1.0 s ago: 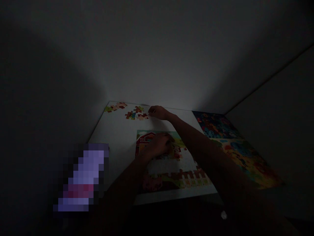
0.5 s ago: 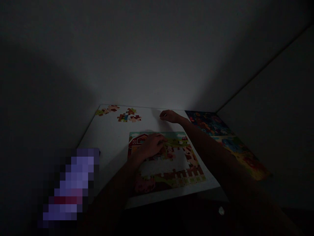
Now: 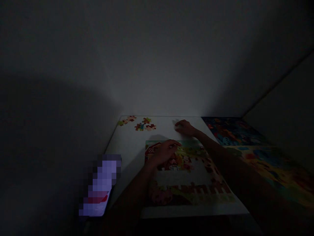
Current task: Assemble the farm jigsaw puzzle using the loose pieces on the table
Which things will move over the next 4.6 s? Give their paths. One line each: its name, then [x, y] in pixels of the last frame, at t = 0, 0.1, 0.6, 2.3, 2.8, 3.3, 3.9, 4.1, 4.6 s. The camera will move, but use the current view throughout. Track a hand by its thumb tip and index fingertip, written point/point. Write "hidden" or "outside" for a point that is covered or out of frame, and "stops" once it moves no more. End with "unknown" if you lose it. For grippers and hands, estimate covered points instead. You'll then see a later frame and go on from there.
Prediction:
pink puzzle piece with dark red spots: [132, 119] [132, 119] [132, 119] hidden hidden [138, 119] [145, 118] [157, 121] [173, 137]
left hand: [175, 147]/[179, 145] [172, 145]/[177, 143] [162, 137]/[166, 134] unknown
right hand: [176, 129]/[175, 126] [175, 129]/[175, 125] [173, 129]/[175, 126] [173, 128]/[174, 126] [173, 128]/[174, 126] [173, 128]/[174, 126] [174, 127]/[174, 126] [175, 127]/[175, 125] [179, 122]/[178, 123]

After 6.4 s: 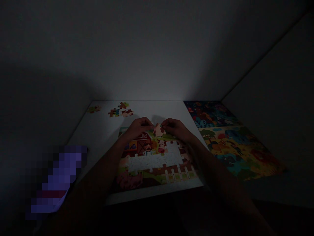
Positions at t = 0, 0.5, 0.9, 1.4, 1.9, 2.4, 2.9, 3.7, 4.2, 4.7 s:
pink puzzle piece with dark red spots: [158, 130] [163, 136] [164, 137] [168, 139] [170, 140] [168, 130] [162, 116] [158, 116] stops
left hand: [153, 127]/[151, 127] [153, 129]/[152, 128] [153, 129]/[153, 129] [153, 129]/[153, 129] [153, 129]/[153, 129] [153, 129]/[153, 129] [151, 129]/[153, 129] [142, 118]/[141, 114] [136, 116]/[136, 111] [137, 117]/[140, 114]
right hand: [162, 128]/[162, 128] [165, 131]/[164, 131] [166, 133]/[165, 132] [169, 134]/[167, 134] [171, 135]/[168, 135] [170, 126]/[170, 125] [166, 114]/[168, 113] [142, 111]/[142, 109] unknown

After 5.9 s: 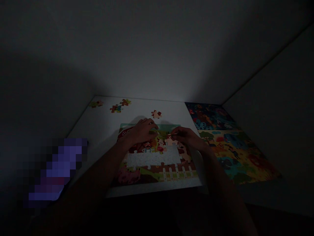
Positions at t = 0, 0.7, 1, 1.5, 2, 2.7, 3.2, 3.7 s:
pink and brown puzzle piece: [170, 141] [169, 145] [169, 145] [169, 145] [168, 147] stops
left hand: [156, 134]/[157, 129] [157, 137]/[158, 129] [157, 137]/[158, 129] [158, 137]/[158, 129] [157, 138]/[157, 129] [157, 137]/[157, 129] [158, 137]/[158, 129] [162, 144]/[165, 138]
right hand: [172, 138]/[172, 136] [171, 142]/[171, 141] [171, 143]/[170, 142] [170, 147]/[171, 143] [170, 151]/[171, 143] [170, 151]/[169, 144] [170, 151]/[168, 145] [169, 151]/[165, 143]

